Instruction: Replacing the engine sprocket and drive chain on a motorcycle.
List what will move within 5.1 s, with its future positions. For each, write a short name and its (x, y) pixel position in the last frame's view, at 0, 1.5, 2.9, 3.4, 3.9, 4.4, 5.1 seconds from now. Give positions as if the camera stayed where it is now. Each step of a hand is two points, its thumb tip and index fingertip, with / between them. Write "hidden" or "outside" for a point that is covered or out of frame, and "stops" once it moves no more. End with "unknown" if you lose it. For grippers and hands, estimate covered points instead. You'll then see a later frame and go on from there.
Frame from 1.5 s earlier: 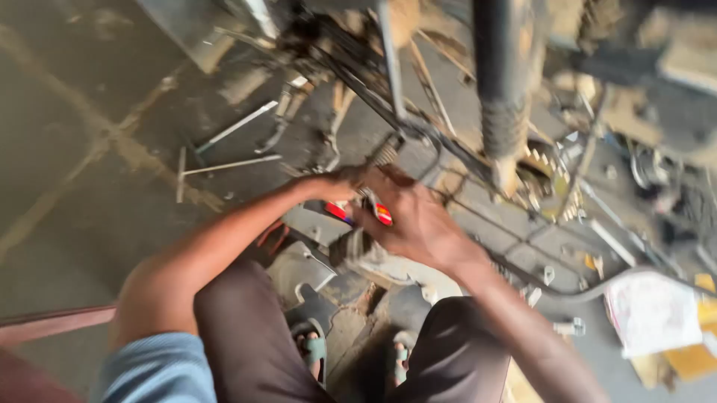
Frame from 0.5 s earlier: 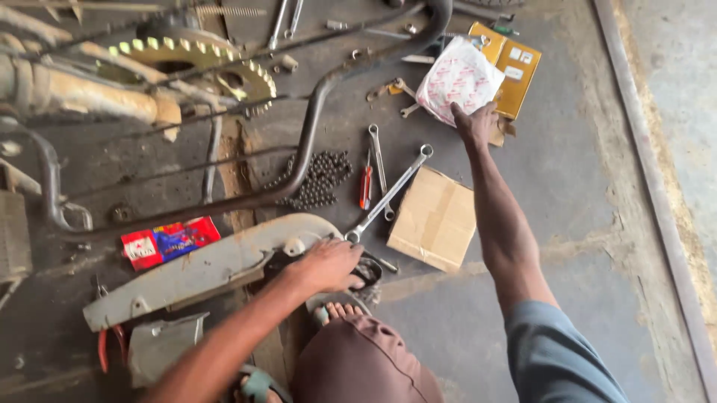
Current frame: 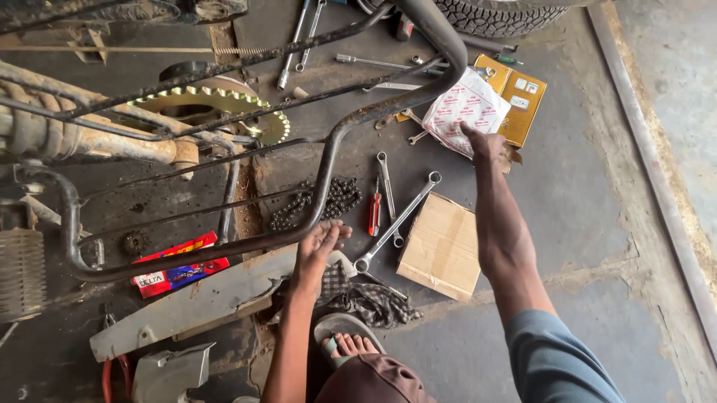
white plastic bag with red print: (465, 112) (409, 269) (363, 270) (367, 266) (380, 252) (391, 243) (379, 245)
new dark drive chain: hidden (407, 202) (375, 270) (390, 281) (371, 266) stops
left hand: (337, 229)/(344, 226) (362, 256)/(381, 242) (305, 228)/(344, 236) (337, 212)/(371, 219) (353, 217)/(373, 218) (342, 218)/(366, 217) (344, 219)/(372, 207)
right hand: (460, 124)/(496, 140) (430, 323)/(431, 298) (374, 318)/(376, 266) (399, 281)/(378, 260) (391, 279)/(380, 256) (404, 255)/(405, 257) (382, 280)/(371, 259)

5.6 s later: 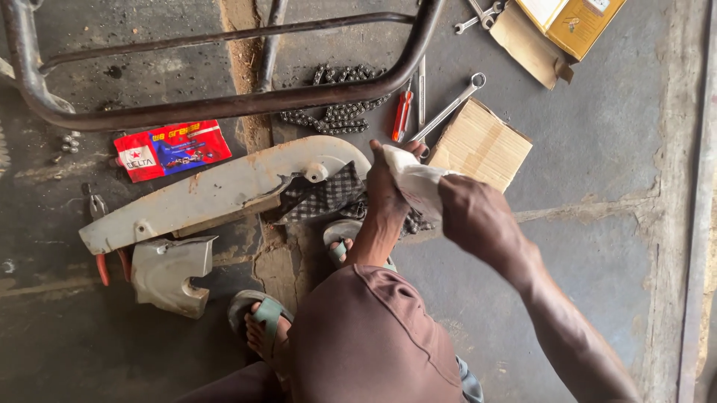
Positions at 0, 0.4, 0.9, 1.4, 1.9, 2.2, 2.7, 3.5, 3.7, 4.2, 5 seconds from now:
white plastic bag with red print: (421, 184) (445, 180) (437, 180) (442, 181) (436, 182) (433, 182) (433, 169) (484, 162) stops
new dark drive chain: (417, 223) (445, 222) (481, 222) stops
small gold engine sprocket: hidden hidden hidden hidden hidden hidden (474, 165) (378, 182) (378, 187) (368, 161) (360, 153)
left hand: (368, 145)/(410, 144) (431, 147)/(434, 155) (432, 143)/(436, 145) (428, 144)/(430, 150) (435, 148)/(436, 148) (429, 147)/(432, 149) (422, 147)/(417, 130) (368, 151)/(383, 169) (370, 159)/(391, 174) (350, 147)/(380, 146) (345, 147)/(380, 139)
right hand: (453, 197)/(447, 196) (458, 190)/(456, 187) (458, 170)/(455, 170) (457, 173)/(451, 165) (449, 178)/(446, 157) (449, 180)/(447, 162) (494, 161)/(489, 154) (384, 175)/(380, 166) (382, 186)/(381, 174) (373, 173)/(380, 164) (359, 176)/(365, 167)

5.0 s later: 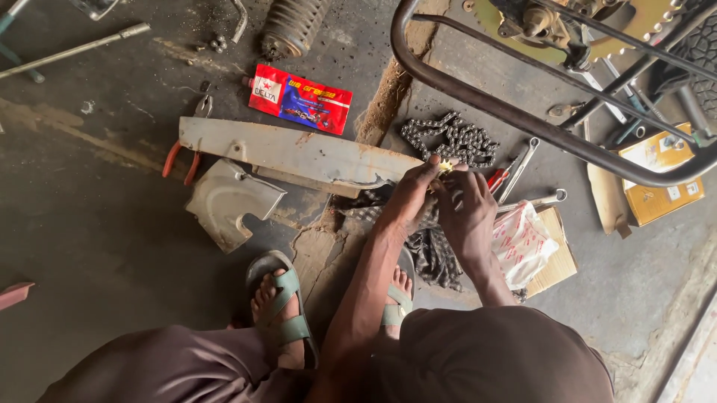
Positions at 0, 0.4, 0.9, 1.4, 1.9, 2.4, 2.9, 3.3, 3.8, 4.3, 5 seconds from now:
small gold engine sprocket: (444, 169) (438, 163) (437, 161) (430, 160) (378, 167) (265, 207) (186, 232) (145, 247) (81, 219) outside outside
left hand: (434, 158)/(459, 167) (412, 147)/(455, 150) (409, 147)/(449, 145) (396, 150)/(441, 138) (337, 163)/(385, 129) (226, 233)/(257, 154) (142, 274)/(167, 171) (93, 301)/(113, 179) outside/(11, 141) outside outside
right hand: (438, 185)/(446, 180) (437, 180)/(449, 173) (437, 174)/(447, 175) (430, 178)/(435, 171) (388, 192)/(373, 173) (282, 239)/(268, 210) (226, 253)/(204, 237) (216, 271)/(171, 253) (79, 194)/(119, 179) outside outside

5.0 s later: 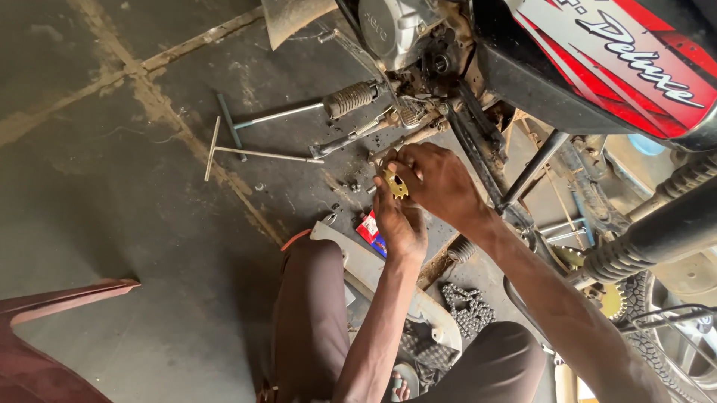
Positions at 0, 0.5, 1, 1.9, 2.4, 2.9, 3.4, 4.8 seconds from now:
small gold engine sprocket: (395, 184) (397, 185) (397, 189) (403, 182) (404, 184) (402, 180) (407, 160) (438, 82)
small gold retainer plate: hidden hidden hidden hidden hidden (424, 179) (476, 157) (460, 179)
left hand: (376, 181)/(397, 162) (377, 180)/(395, 165) (378, 182)/(396, 166) (387, 175)/(396, 166) (387, 176)/(397, 166) (398, 174)/(401, 150) (392, 152)/(400, 144) (433, 92)/(435, 79)
right hand: (399, 168)/(405, 166) (405, 168)/(399, 159) (398, 180)/(400, 164) (417, 181)/(408, 157) (426, 177)/(414, 164) (410, 188)/(421, 179) (472, 167)/(474, 175) (459, 187)/(466, 197)

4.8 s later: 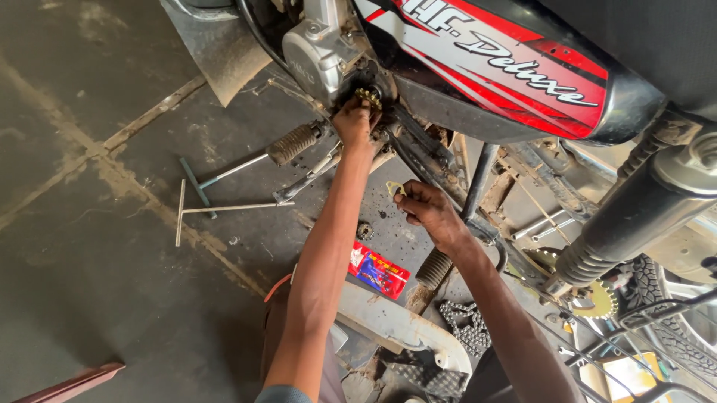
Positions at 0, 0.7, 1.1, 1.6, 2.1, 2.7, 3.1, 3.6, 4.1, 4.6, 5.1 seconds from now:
small gold engine sprocket: (367, 100) (367, 101) (371, 104) (374, 102) (378, 103) (380, 105) (384, 106) stops
small gold retainer plate: (395, 190) (394, 193) (396, 196) (397, 193) (396, 195) (396, 199) (396, 198) (394, 197) (402, 190) (377, 137) (375, 104)
left hand: (365, 110)/(364, 97) (367, 110)/(363, 101) (371, 94)/(362, 96) (376, 92)/(355, 87) (373, 91)/(354, 91) (379, 92)/(372, 90) (384, 91)/(376, 82) (379, 86)/(364, 93) (391, 204)/(394, 198) (377, 139)/(377, 137) (370, 110)/(338, 99)

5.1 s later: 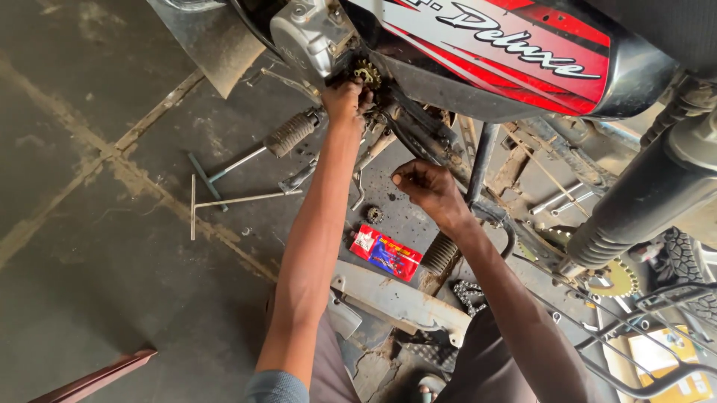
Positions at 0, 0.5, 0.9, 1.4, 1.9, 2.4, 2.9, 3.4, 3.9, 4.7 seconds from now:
left hand: (358, 83)/(325, 74) (362, 91)/(346, 75) (355, 93)/(351, 78) (358, 75)/(354, 63) (353, 81)/(355, 66) (361, 76)/(357, 61) (359, 81)/(349, 69) (353, 84)/(350, 73) (354, 81)/(347, 76) (358, 76)/(353, 75)

